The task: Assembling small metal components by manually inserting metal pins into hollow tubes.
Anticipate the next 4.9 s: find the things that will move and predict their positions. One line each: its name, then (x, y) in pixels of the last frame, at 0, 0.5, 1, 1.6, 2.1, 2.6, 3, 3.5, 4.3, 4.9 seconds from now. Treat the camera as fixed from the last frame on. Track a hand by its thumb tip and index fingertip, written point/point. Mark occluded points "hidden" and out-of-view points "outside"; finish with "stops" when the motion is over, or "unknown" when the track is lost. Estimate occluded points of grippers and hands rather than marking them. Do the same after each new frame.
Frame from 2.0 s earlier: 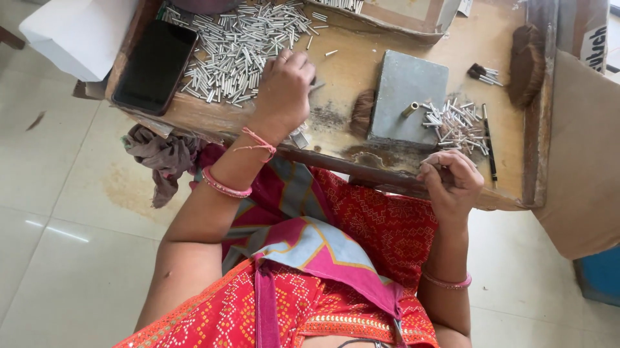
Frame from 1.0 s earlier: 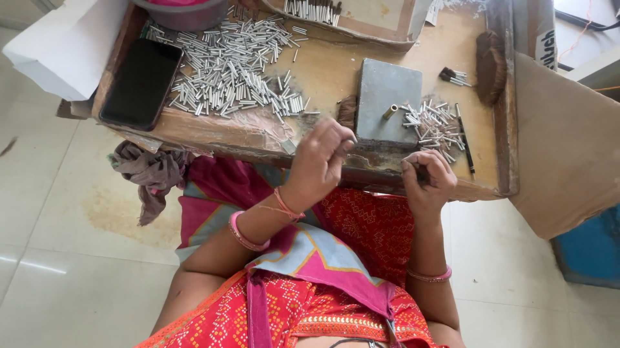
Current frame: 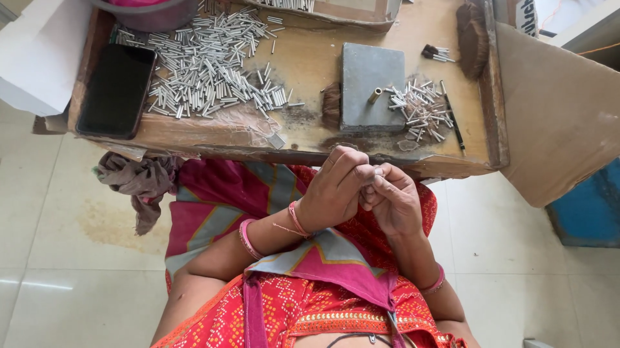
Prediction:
small silver metal tube: (377, 173) (375, 183) (370, 177) (371, 177) (371, 175) (369, 177) (368, 179) (339, 156) (295, 121) (295, 121)
left hand: (366, 183)/(374, 168) (364, 186)/(373, 170) (361, 173)/(366, 164) (361, 168)/(365, 161) (359, 167)/(364, 159) (355, 173)/(366, 160) (356, 170)/(368, 157) (360, 179)/(371, 169) (352, 169)/(361, 149) (356, 178)/(361, 174)
right hand: (382, 176)/(380, 176) (378, 187)/(372, 175) (372, 180)/(369, 173) (372, 181)/(369, 174) (372, 179)/(368, 173) (369, 189)/(365, 182) (370, 184)/(365, 177) (378, 184)/(375, 179) (374, 178)/(370, 177) (368, 186)/(362, 178)

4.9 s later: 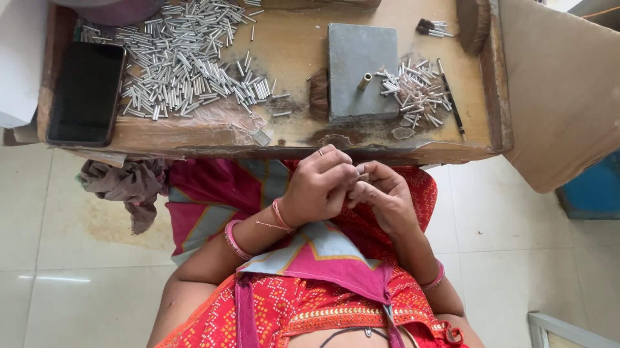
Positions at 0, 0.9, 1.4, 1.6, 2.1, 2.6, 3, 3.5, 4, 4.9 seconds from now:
left hand: (349, 177)/(353, 174) (300, 135)/(298, 129) (265, 118)/(267, 102) (271, 118)/(268, 109) (270, 115)/(271, 104) (278, 115)/(277, 103) (280, 111)/(280, 102) (284, 113)/(284, 104) (284, 111)/(281, 105) (289, 122)/(290, 112)
right hand: (363, 181)/(357, 173) (366, 176)/(368, 173) (373, 163)/(379, 161) (372, 160)/(378, 160) (371, 162)/(376, 162) (360, 170)/(364, 167) (361, 167)/(364, 164) (360, 169)/(361, 165) (351, 174)/(352, 170) (364, 181)/(362, 179)

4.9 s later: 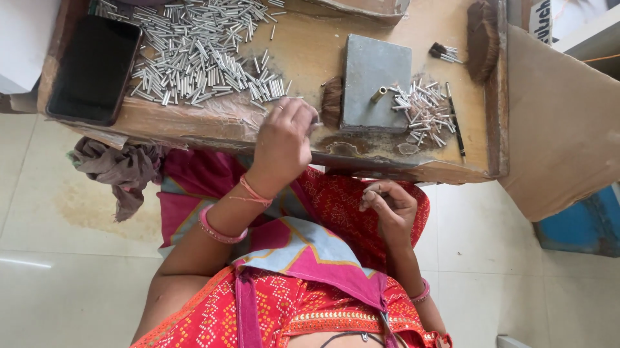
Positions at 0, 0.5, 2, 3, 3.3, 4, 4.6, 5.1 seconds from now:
small silver metal tube: (317, 124) (380, 177) (372, 184) (374, 182) (373, 185) (377, 196) (372, 201) (370, 187)
left hand: (309, 128)/(312, 118) (370, 183)/(375, 178) (366, 185)/(358, 180) (367, 186)/(356, 183) (367, 187)/(360, 183) (369, 188)/(365, 195) (366, 200)/(360, 194) (364, 185)/(358, 187)
right hand: (371, 193)/(369, 191) (389, 180)/(383, 177) (387, 187)/(386, 181) (382, 188)/(386, 189) (377, 187)/(378, 181) (380, 198)/(387, 191) (372, 199)/(377, 196) (371, 190)/(376, 186)

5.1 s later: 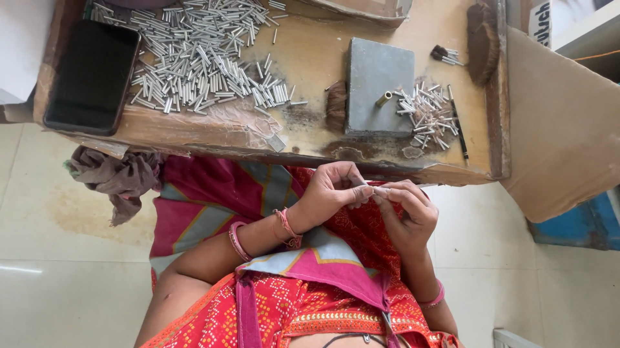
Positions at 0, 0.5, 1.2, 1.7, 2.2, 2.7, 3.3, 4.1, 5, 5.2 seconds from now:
small silver metal tube: (375, 190) (377, 192) (383, 203) (370, 175) (374, 161) (377, 149) hidden hidden hidden hidden
left hand: (368, 188)/(362, 191) (369, 184)/(361, 197) (378, 205)/(367, 202) (366, 179)/(359, 186) (327, 124)/(314, 125) (327, 128)/(319, 125) (319, 135)/(326, 115) (313, 113)/(327, 95) (331, 110)/(329, 102) (317, 107)/(323, 84)
right hand: (376, 194)/(381, 190) (375, 193)/(381, 186) (382, 204)/(386, 200) (379, 178)/(379, 169) (390, 155)/(390, 152) (379, 151)/(380, 148) (430, 111)/(441, 108) (339, 113)/(339, 103) (347, 139)/(347, 133) (342, 154)/(344, 139)

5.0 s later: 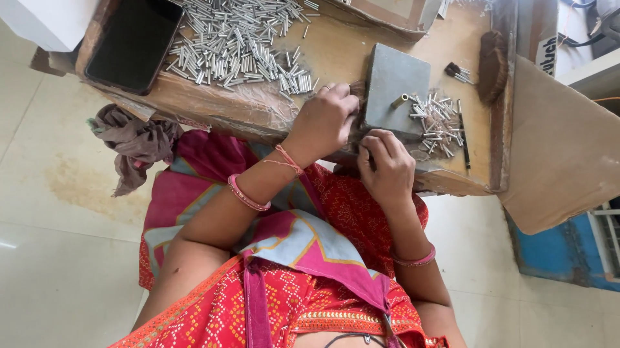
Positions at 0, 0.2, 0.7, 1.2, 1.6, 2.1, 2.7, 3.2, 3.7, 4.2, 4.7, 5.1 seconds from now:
small silver metal tube: hidden hidden hidden (362, 137) (364, 149) (366, 155) hidden hidden hidden hidden hidden hidden
small tuft of brown bristles: hidden hidden hidden (357, 176) (359, 181) (348, 188) hidden hidden hidden hidden hidden hidden
left hand: (351, 118)/(351, 110) (339, 113)/(349, 93) (336, 126)/(346, 88) (344, 150)/(355, 136) (349, 152)/(358, 145) (349, 158)/(359, 153) (359, 160)/(368, 157) (363, 162)/(371, 155) stops
right hand: (363, 147)/(366, 140) (358, 160)/(362, 146) (357, 159)/(360, 153) (362, 179)/(364, 175) (363, 184)/(365, 180) (353, 190)/(353, 185) (340, 197)/(339, 196) (339, 202)/(338, 200) (338, 204)/(337, 203) (336, 204)/(338, 207) (341, 203)/(339, 203) (345, 205)/(341, 198)

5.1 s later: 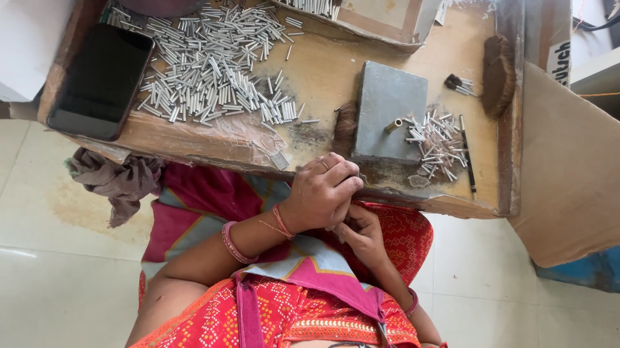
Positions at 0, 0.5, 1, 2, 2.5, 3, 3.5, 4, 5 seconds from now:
small silver metal tube: hidden hidden hidden hidden hidden (380, 227) (372, 220) (355, 211) (354, 209)
small tuft of brown bristles: hidden hidden hidden (372, 220) (375, 217) (385, 227) (376, 219) (366, 213) (359, 211)
left hand: (352, 191)/(357, 182) (353, 190)/(360, 179) (353, 189)/(361, 180) (363, 237)/(391, 214) (372, 228)/(377, 222) (375, 229)/(372, 223) (363, 220)/(363, 215) (348, 210)/(346, 203) (348, 208)/(343, 199)
right hand: (338, 225)/(333, 217) (338, 220)/(335, 217) (342, 224)/(340, 219) (378, 225)/(374, 222) (381, 221)/(377, 216) (381, 225)/(386, 226) (374, 222)/(377, 220) (376, 209)/(381, 210) (358, 193)/(363, 190)

